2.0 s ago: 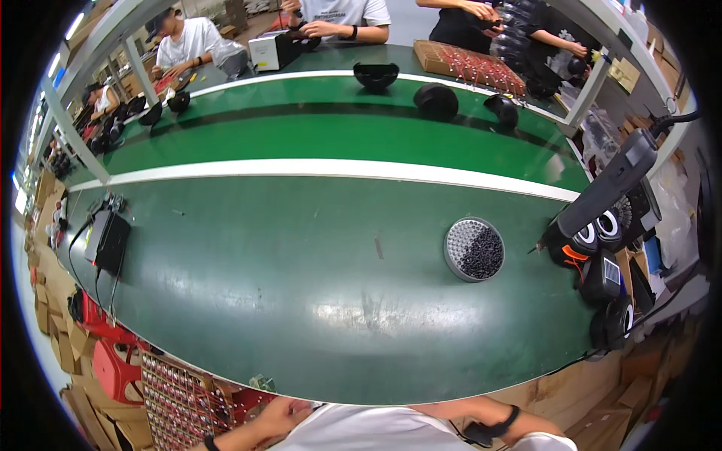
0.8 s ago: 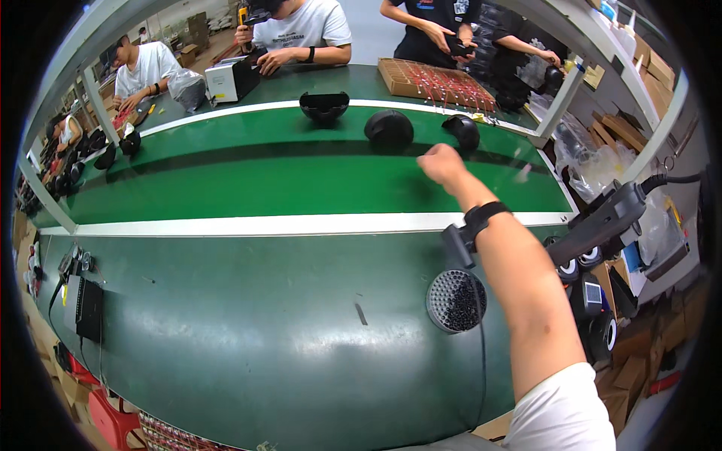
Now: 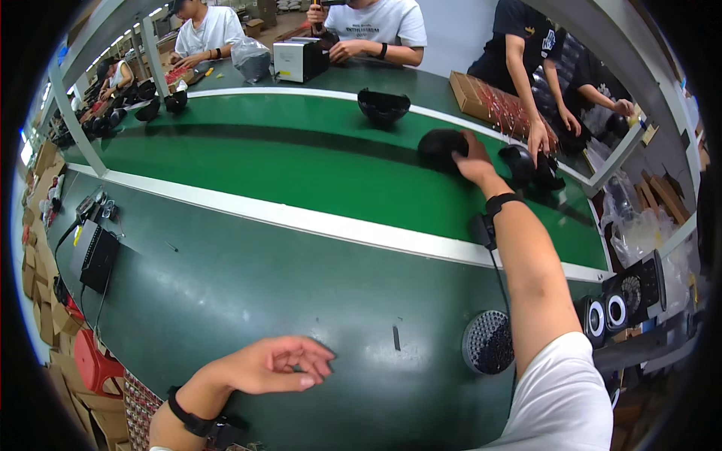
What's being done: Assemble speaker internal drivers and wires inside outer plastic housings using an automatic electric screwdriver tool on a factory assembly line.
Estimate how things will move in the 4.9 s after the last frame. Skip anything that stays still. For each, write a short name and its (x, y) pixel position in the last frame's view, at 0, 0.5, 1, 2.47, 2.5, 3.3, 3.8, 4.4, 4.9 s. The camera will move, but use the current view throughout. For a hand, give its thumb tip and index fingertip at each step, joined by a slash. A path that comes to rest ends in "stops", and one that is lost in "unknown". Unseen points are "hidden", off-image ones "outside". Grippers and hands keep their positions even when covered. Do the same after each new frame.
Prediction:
black curved plastic housing: (442, 148) (466, 151) (441, 145) (441, 145) (441, 145) hidden hidden hidden hidden
black speaker housing with driver and wires: (547, 175) (547, 175) (543, 163) (412, 292) (398, 312) (386, 383) (385, 379) (392, 381) (400, 383)
left hand: (308, 389)/(331, 365) (334, 359)/(355, 345) (325, 353)/(344, 343) (341, 330)/(339, 301) (343, 333)/(343, 307) (359, 393)/(383, 365) (357, 398)/(381, 367) (356, 392)/(385, 363) (346, 398)/(374, 368)
right hand: (453, 151)/(464, 130) (478, 139)/(474, 161) (518, 163)/(531, 154) (445, 281)/(457, 276) (437, 301)/(450, 295) (466, 400)/(477, 381) (412, 423)/(427, 388) stops

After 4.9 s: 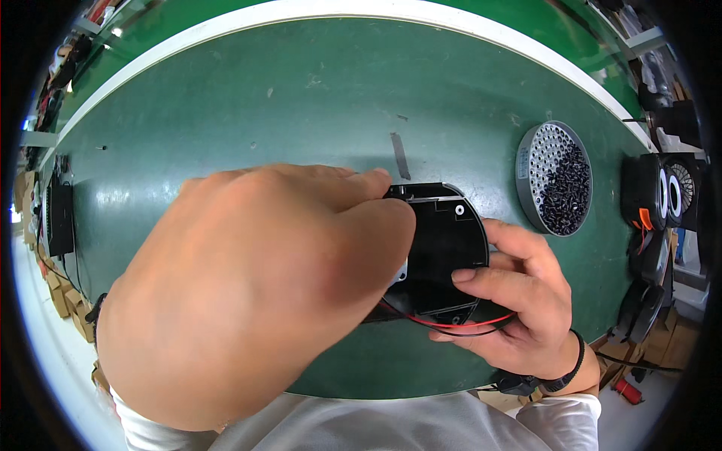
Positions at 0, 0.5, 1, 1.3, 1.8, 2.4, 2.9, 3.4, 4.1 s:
dark gray electric screwdriver: hidden hidden hidden hidden hidden hidden (691, 160) (670, 127) (670, 125)
black speaker housing with driver and wires: (417, 253) (425, 255) (370, 263) (370, 267) (374, 266) (348, 243) (372, 226) stops
left hand: (320, 297)/(359, 231) (346, 306)/(400, 230) (362, 331)/(325, 218) (367, 337)/(311, 258) (369, 325)/(327, 245) (331, 309)/(347, 241) (339, 283)/(369, 223) (359, 301)/(372, 219) (354, 294)/(375, 219)
right hand: (436, 326)/(463, 272) (435, 334)/(460, 285) (417, 360)/(440, 279) (406, 346)/(416, 264) (414, 340)/(419, 257) unknown

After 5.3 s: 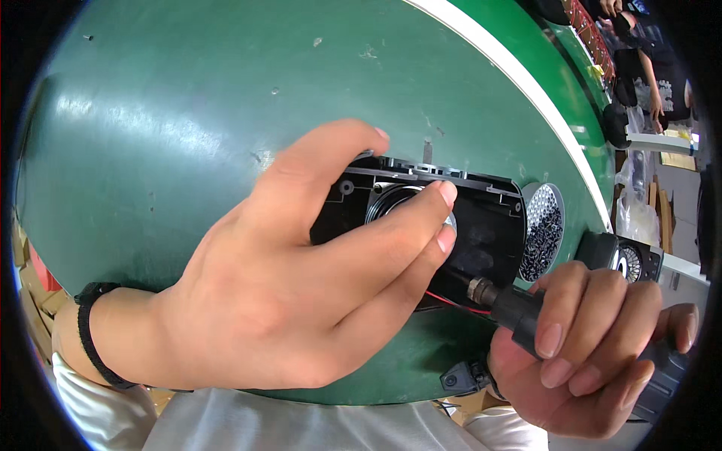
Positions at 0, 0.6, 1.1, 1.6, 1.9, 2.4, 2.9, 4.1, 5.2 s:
dark gray electric screwdriver: (615, 355) (607, 361) (598, 363) (621, 359) (650, 359) (675, 274) (666, 244) hidden (661, 293)
black speaker housing with driver and wires: (420, 229) (437, 234) (431, 232) (432, 229) (437, 236) (557, 289) hidden (426, 247) (445, 246)
left hand: (363, 287)/(413, 232) (386, 259)/(441, 229) (383, 273)/(447, 233) (371, 304)/(429, 243) (367, 305)/(439, 238) (333, 293)/(414, 241) unknown
right hand: (643, 378)/(671, 326) (635, 382)/(663, 347) (629, 378)/(655, 348) (617, 355)/(665, 324) unknown

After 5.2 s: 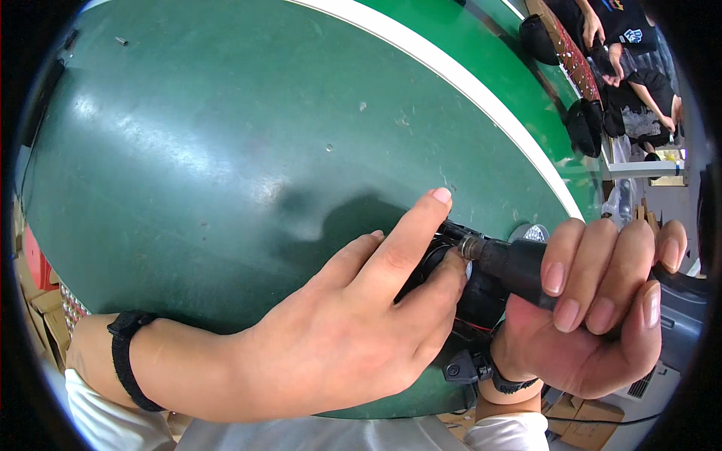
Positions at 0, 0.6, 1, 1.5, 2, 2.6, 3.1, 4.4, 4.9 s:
dark gray electric screwdriver: (609, 295) (614, 275) hidden (665, 304) (655, 284) (669, 289) (655, 283) (630, 251) (622, 294)
black speaker housing with driver and wires: (451, 277) (452, 273) (460, 289) outside outside outside outside hidden hidden
black speaker housing with driver and round port: (538, 39) (538, 39) (538, 39) (538, 39) (538, 39) (573, 20) (486, 110) (341, 241) (385, 248)
left hand: (414, 312)/(433, 289) (409, 313)/(426, 288) (389, 313)/(427, 275) outside outside (503, 26)/outside (464, 134)/(493, 77) (395, 321)/(432, 285) (391, 310)/(447, 273)
right hand: (660, 292)/(669, 235) (639, 255)/(652, 193) unknown

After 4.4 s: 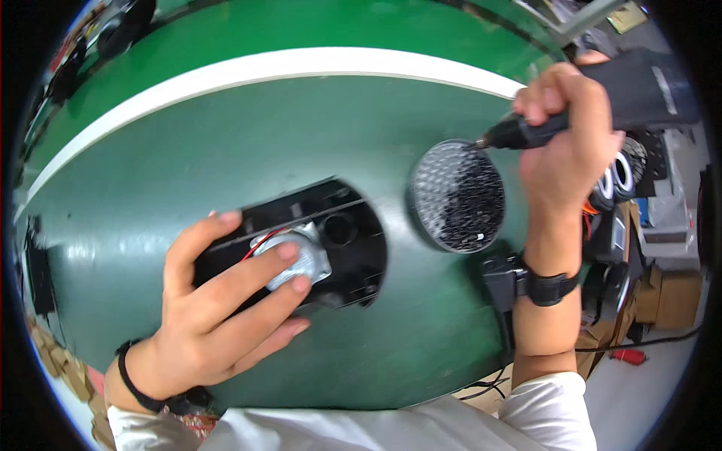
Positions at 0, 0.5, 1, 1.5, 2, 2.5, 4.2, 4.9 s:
dark gray electric screwdriver: (598, 99) (606, 182) (576, 327) (521, 330) (428, 331) (389, 338) (618, 95) (615, 138)
black speaker housing with driver and round port: (296, 253) (318, 244) (320, 245) (332, 234) (336, 234) (339, 232) (285, 236) (322, 237)
left hand: (287, 326)/(288, 285) (289, 315)/(297, 267) (270, 314)/(286, 271) (276, 290)/(291, 257) (298, 283)/(305, 258) (278, 293)/(296, 262) (275, 306)/(274, 255) (283, 301)/(300, 262)

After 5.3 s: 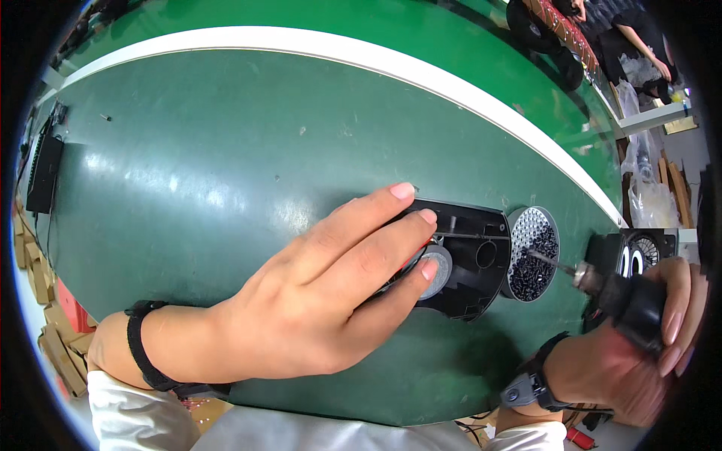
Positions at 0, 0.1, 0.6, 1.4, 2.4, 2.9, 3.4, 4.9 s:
dark gray electric screwdriver: (649, 313) (644, 320) (597, 292) (565, 277) (688, 295) (696, 276) (697, 262) (673, 265)
black speaker housing with driver and round port: (438, 259) (439, 260) (447, 253) (456, 260) (432, 256) outside hidden hidden
black speaker housing with driver and wires: hidden hidden hidden hidden outside outside outside (478, 189)
left hand: (386, 297)/(424, 263) (392, 297)/(426, 262) (397, 286)/(418, 264) (381, 312)/(423, 268) (400, 311)/(428, 264) outside outside (371, 237)/(445, 159)

